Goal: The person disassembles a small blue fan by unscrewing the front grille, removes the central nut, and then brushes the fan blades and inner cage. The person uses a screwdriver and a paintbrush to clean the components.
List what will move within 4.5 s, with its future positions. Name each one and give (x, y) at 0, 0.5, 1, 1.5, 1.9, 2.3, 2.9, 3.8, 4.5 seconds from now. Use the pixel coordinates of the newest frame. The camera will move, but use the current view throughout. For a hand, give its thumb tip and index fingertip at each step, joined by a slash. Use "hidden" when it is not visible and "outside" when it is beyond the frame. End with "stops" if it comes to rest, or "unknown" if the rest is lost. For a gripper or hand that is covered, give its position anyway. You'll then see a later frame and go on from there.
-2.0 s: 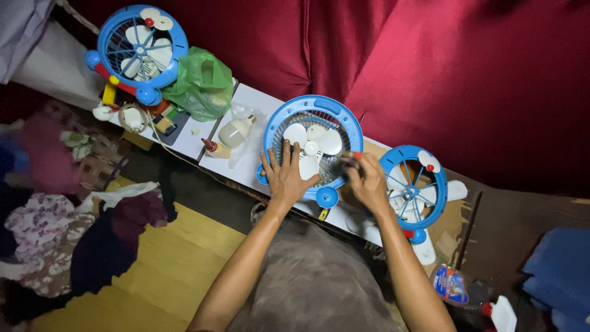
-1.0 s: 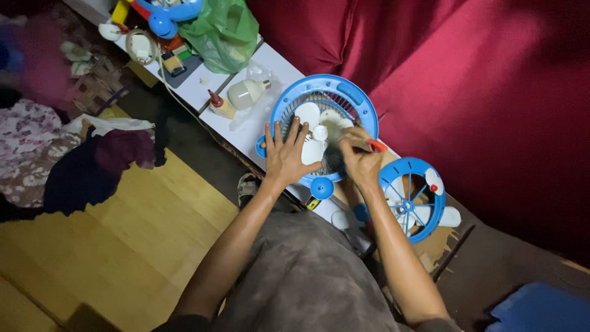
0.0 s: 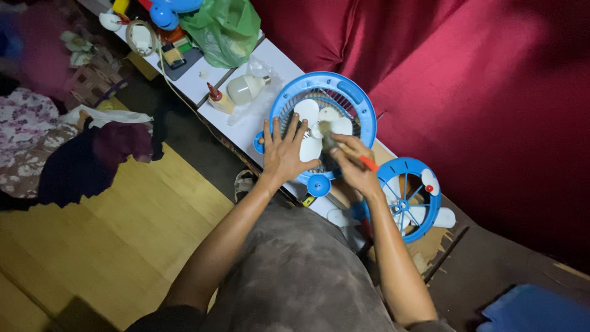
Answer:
paintbrush with orange-tipped handle: (347, 150) (339, 156) (351, 148) (358, 150) (359, 172) (367, 186) (373, 167) (399, 167) (393, 172)
small squeeze bottle with red nozzle: (219, 100) (219, 100) (219, 100) (219, 100) (229, 108) (236, 102) (298, 118) (320, 106) (272, 124)
white three-blade fan propeller: (320, 129) (316, 130) (321, 134) (349, 146) stops
blue fan housing with rear cage: (322, 125) (322, 125) (324, 131) (349, 143) stops
left hand: (317, 163)/(303, 120) (312, 163)/(299, 119) (307, 148)/(301, 120) (229, 126)/(218, 97) (232, 124)/(232, 108) (236, 118)/(239, 99) (289, 133)/(301, 113) (306, 121)/(315, 102) (271, 139)/(272, 122)
right hand: (333, 151)/(333, 138) (329, 155)/(329, 144) (339, 142)/(342, 136) (348, 141)/(355, 137) (351, 161)/(360, 158) (362, 172)/(370, 171) (368, 157)/(378, 156) (391, 155)/(397, 153) (387, 160)/(393, 159)

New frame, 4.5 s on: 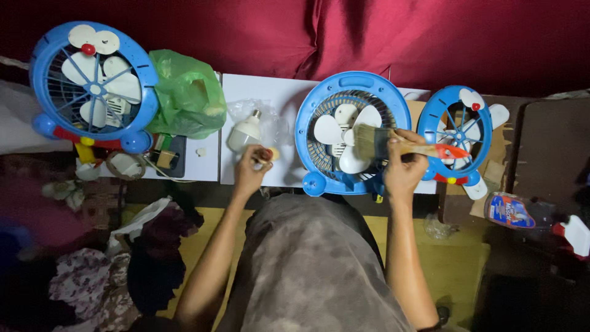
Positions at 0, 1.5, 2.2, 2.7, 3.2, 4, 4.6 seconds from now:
paintbrush with orange-tipped handle: (406, 147) (411, 164) (381, 143) (385, 140) (392, 159) (392, 144) (402, 133)
small squeeze bottle with red nozzle: (265, 155) (277, 167) stops
left hand: (273, 166)/(264, 150) (337, 154)/(330, 135) (342, 148)/(338, 135) (341, 146)/(342, 137) (335, 150)/(343, 142) (331, 155)/(347, 135) (333, 163)/(343, 130)
right hand: (393, 138)/(398, 132) (400, 158)/(407, 149) (369, 142)/(368, 133) (374, 139)/(373, 130) (386, 156)/(387, 153) (380, 138)/(386, 130) (389, 128)/(393, 121)

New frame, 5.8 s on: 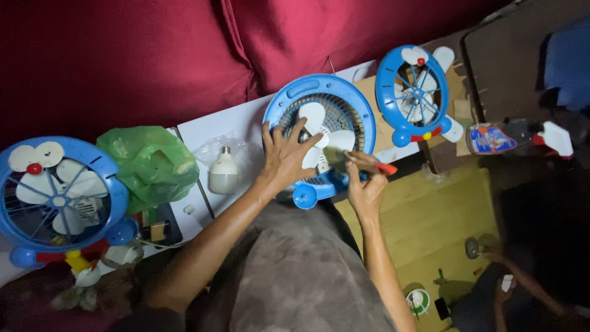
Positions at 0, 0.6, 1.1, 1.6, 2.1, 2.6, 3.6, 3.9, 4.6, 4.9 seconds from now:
paintbrush with orange-tipped handle: (360, 163) (348, 170) (393, 165) (377, 149) (360, 148) (368, 150) (370, 141) (370, 143) (386, 155) (390, 159)
left hand: (312, 173)/(322, 136) (307, 163)/(317, 136) (306, 155)/(306, 126) (297, 140)/(300, 117) (309, 163)/(304, 113) (315, 164)/(305, 113) (320, 172)/(311, 115) (321, 171)/(312, 114) (314, 171)/(307, 117) (315, 171)/(306, 130)
right hand: (351, 162)/(351, 155) (339, 169)/(343, 162) (386, 158)/(391, 153) (365, 145)/(367, 137) (367, 155)/(356, 140) (353, 152)/(354, 146) (356, 138)/(358, 127) (355, 139)/(357, 131) (374, 150)/(377, 140) (380, 158)/(382, 148)

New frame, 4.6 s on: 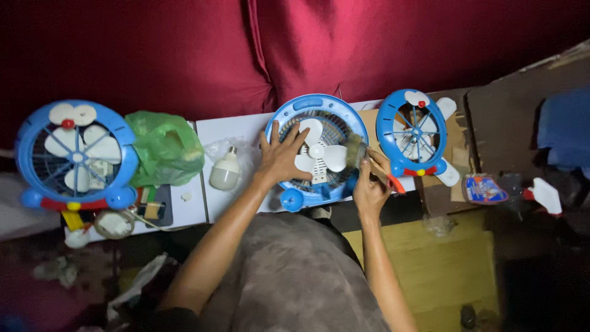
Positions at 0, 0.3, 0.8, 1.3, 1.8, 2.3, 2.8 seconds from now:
paintbrush with orange-tipped handle: (374, 166) (378, 171) (403, 186) (400, 173) (358, 164) (387, 146) (370, 136)
left hand: (308, 179)/(307, 128) (309, 179)/(305, 139) (319, 173)/(297, 148) (327, 177)/(299, 146) (328, 177)/(294, 147) (293, 163)/(286, 146) (319, 170)/(294, 145)
right hand: (363, 160)/(367, 152) (368, 169)/(371, 160) (398, 183)/(401, 175) (391, 170)/(391, 161) (347, 163)/(346, 156) (373, 146)/(374, 138) (357, 136)/(357, 127)

